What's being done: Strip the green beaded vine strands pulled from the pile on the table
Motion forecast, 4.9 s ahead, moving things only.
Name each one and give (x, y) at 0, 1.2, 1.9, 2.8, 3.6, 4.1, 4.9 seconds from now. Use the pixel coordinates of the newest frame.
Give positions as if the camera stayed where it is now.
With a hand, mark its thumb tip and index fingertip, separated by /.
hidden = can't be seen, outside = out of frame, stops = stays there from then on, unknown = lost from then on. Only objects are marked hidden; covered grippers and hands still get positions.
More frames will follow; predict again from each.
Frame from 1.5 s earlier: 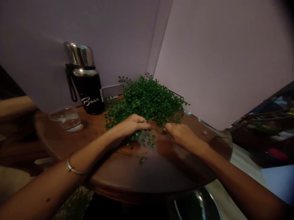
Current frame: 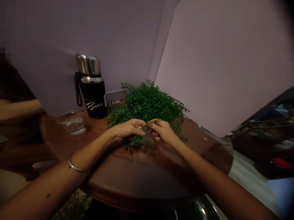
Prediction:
left hand: (147, 135)/(146, 131) (150, 133)/(151, 129) (147, 126)/(149, 119) (144, 125)/(147, 120) (144, 129)/(141, 128) (145, 135)/(144, 133) (148, 135)/(144, 136)
right hand: (149, 123)/(150, 128) (148, 130)/(150, 136) (149, 129)/(148, 132) (154, 126)/(154, 128) (152, 128)/(153, 132) (154, 126)/(152, 129) (156, 125)/(157, 127)

